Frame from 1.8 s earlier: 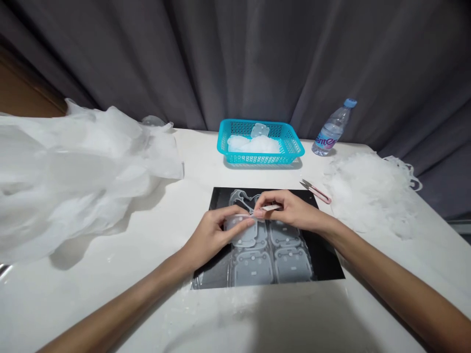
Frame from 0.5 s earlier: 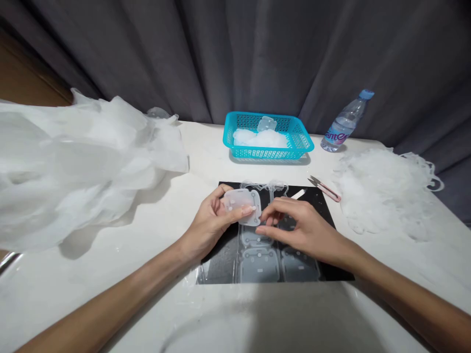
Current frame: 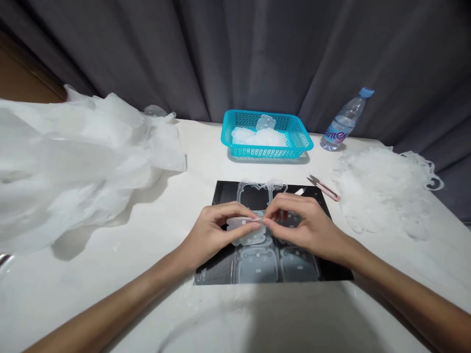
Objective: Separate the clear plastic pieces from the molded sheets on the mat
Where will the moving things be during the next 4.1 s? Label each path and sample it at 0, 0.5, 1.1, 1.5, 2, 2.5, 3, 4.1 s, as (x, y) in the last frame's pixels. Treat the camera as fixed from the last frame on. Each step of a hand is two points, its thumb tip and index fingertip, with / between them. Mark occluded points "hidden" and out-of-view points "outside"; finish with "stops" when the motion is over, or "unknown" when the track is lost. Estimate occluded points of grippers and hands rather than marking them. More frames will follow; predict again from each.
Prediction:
clear plastic piece: (247, 225) (244, 227) (246, 226) (249, 229) (252, 235) (253, 237) stops
pink thread snips: (324, 187) (320, 185) (296, 208) (284, 222) (283, 227) stops
left hand: (259, 226)/(257, 224) (261, 230)/(265, 231) (261, 230)/(265, 229) (258, 235)/(267, 233) (257, 240)/(269, 235) (254, 241)/(269, 234) stops
right hand: (265, 222)/(268, 229) (321, 187)/(320, 183) (295, 211)/(287, 213) (285, 226)/(271, 221) (284, 229)/(270, 224) stops

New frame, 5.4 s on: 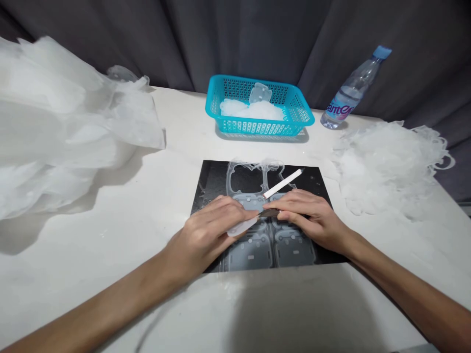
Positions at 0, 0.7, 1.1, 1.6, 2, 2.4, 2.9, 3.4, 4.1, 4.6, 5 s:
pink thread snips: (277, 214) (276, 215) (281, 207) (279, 212) (277, 213) (277, 214) (276, 214) (277, 213) (319, 165) (325, 172) (325, 172)
left hand: (246, 229)/(261, 218) (247, 230)/(260, 217) (247, 229)/(261, 218) (248, 227)/(259, 218) (248, 229)/(261, 221) (249, 229)/(263, 220) (247, 230)/(263, 220) (249, 230)/(263, 221) (248, 230)/(262, 220) (246, 236)/(262, 227) (248, 235)/(264, 226)
right hand: (279, 214)/(263, 210) (278, 216)/(265, 212) (284, 207)/(269, 206) (279, 214)/(265, 210) (279, 215)/(264, 212) (278, 215)/(264, 213) (278, 215)/(265, 215) (278, 214)/(264, 215) (317, 163)/(313, 159) (268, 235)/(259, 226) (268, 234)/(265, 232)

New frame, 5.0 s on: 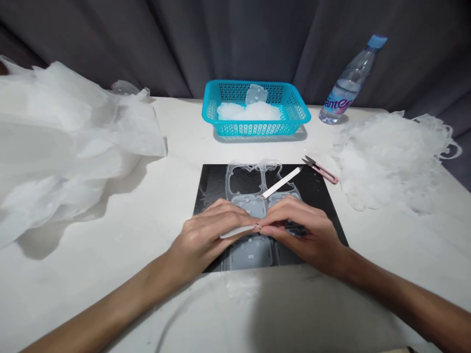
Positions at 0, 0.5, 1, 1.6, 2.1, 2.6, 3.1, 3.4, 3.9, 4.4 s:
clear plastic piece: (238, 231) (240, 232) (242, 229) (246, 231) (245, 233) (246, 232) (246, 233) (247, 235) stops
pink thread snips: (321, 170) (321, 170) (321, 170) (321, 170) (321, 168) (300, 180) (277, 220) stops
left hand: (246, 236)/(261, 226) (248, 236)/(261, 227) (253, 236)/(264, 231) (254, 233)/(261, 235) (257, 229)/(256, 238) (253, 234)/(262, 233) (252, 234)/(261, 232) (249, 236)/(262, 232) stops
right hand: (264, 234)/(261, 232) (264, 233)/(264, 235) (264, 228)/(266, 233) (266, 222)/(268, 229) (317, 170)/(317, 168) (302, 180)/(299, 190) (279, 223)/(272, 230) (279, 225)/(265, 220) stops

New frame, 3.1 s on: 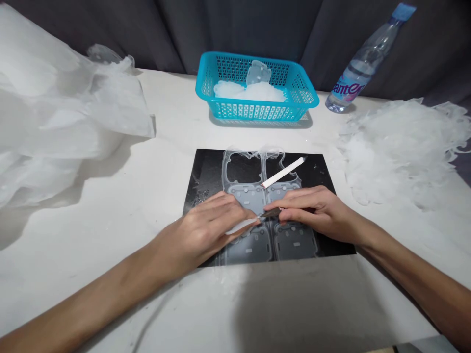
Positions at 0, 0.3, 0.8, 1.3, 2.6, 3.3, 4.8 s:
left hand: (249, 228)/(259, 225) (246, 229)/(260, 225) (247, 229)/(259, 225) (245, 230)/(261, 226) (243, 230)/(262, 226) stops
right hand: (279, 216)/(271, 223) (280, 217)/(264, 213) (279, 219)/(263, 211) (278, 220)/(262, 212) (280, 217)/(264, 214) (279, 218)/(264, 217) (280, 217)/(262, 212)

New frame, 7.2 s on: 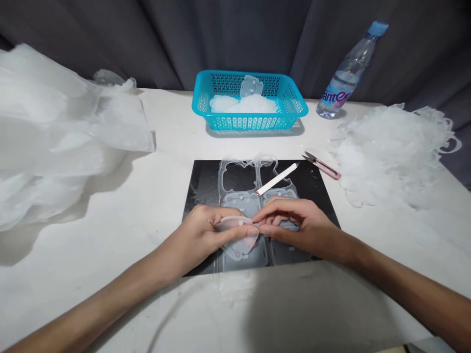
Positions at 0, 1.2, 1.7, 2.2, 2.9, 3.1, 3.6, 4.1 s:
right hand: (259, 232)/(253, 227) (261, 236)/(262, 234) (264, 218)/(265, 229) (261, 228)/(259, 227) (264, 222)/(257, 225) (265, 216)/(258, 224) (266, 216)/(255, 225) (271, 206)/(272, 225)

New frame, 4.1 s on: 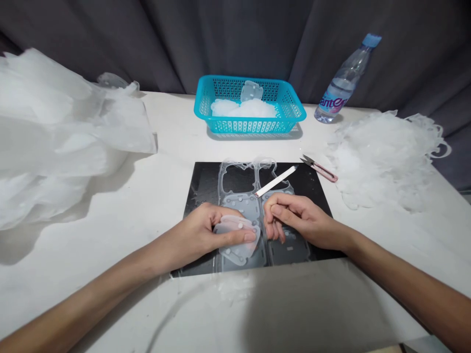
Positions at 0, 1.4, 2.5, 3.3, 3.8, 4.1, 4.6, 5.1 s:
clear plastic piece: (238, 236) (243, 248) (240, 248) (239, 235) (236, 231) (236, 231) (237, 235) (238, 235)
pink thread snips: (319, 168) (319, 168) (319, 168) (319, 154) (313, 151) (285, 179) (270, 220) (272, 216)
left hand: (257, 237)/(252, 248) (244, 245)/(264, 236) (242, 245)/(263, 234) (243, 241)/(263, 228) (243, 236)/(261, 225) (242, 236)/(257, 224) stops
right hand: (269, 208)/(271, 226) (261, 237)/(263, 238) (276, 208)/(278, 202) (330, 153)/(319, 158) (319, 156)/(307, 145) (292, 190)/(276, 175) (272, 216)/(262, 224) (272, 213)/(262, 220)

